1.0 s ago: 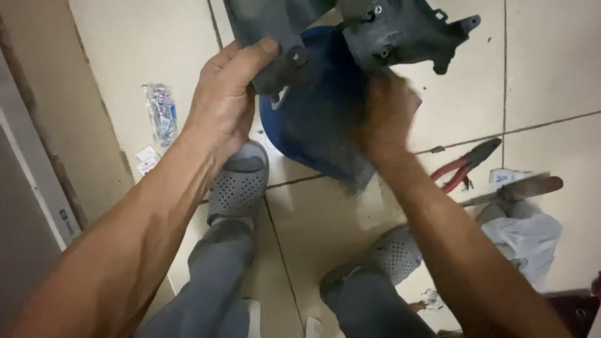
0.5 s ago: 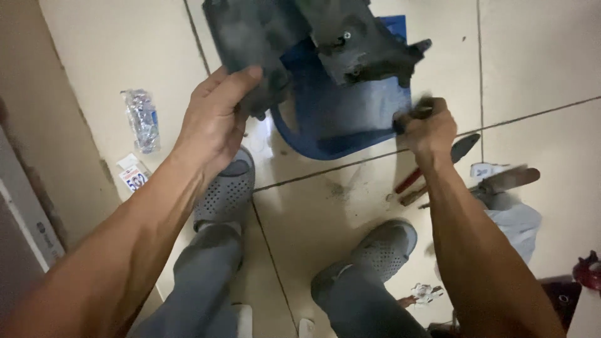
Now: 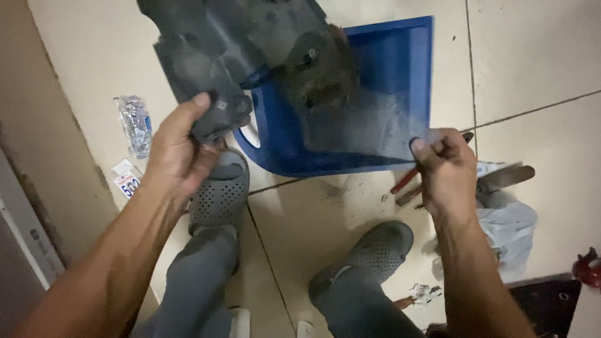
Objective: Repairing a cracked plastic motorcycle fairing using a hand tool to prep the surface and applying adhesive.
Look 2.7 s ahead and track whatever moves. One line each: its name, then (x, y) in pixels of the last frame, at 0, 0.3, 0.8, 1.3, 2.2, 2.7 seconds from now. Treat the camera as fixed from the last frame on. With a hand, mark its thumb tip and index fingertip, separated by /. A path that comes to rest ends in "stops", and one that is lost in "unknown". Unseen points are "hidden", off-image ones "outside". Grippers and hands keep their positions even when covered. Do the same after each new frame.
black plastic motorcycle fairing: (254, 42) (226, 36) (193, 32) (204, 33) (312, 41) (317, 44)
blue plastic dustpan: (352, 108) (363, 121) (380, 125) (358, 128) (345, 128) (341, 137)
left hand: (211, 93)/(220, 96) (170, 85)/(181, 80) (151, 86)/(162, 63) (165, 84)/(183, 64) (265, 93)/(262, 91) (277, 92)/(269, 89)
right hand: (416, 143)/(421, 139) (430, 160)/(438, 161) (444, 168)/(451, 170) (407, 174)/(412, 175) (322, 160)/(307, 131) (387, 134)/(422, 125)

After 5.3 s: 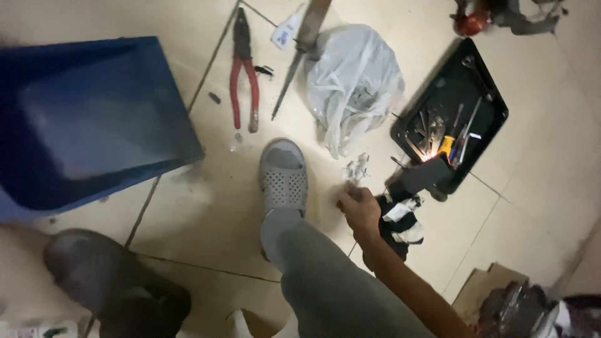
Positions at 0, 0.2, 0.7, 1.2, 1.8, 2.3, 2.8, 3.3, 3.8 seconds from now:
thin metal tool with reddish-brown handle: (347, 192) (313, 188) (142, 167) (121, 169) (99, 176) (83, 202) outside outside outside
left hand: (11, 168)/(2, 154) outside outside outside outside outside outside outside outside
right hand: (342, 196)/(351, 193) (343, 218)/(349, 216) (167, 154)/(175, 158) (139, 162)/(139, 165) (123, 163)/(120, 161) (131, 183)/(136, 172) (58, 210)/(31, 194) (36, 210)/(7, 196) (53, 214)/(13, 184)

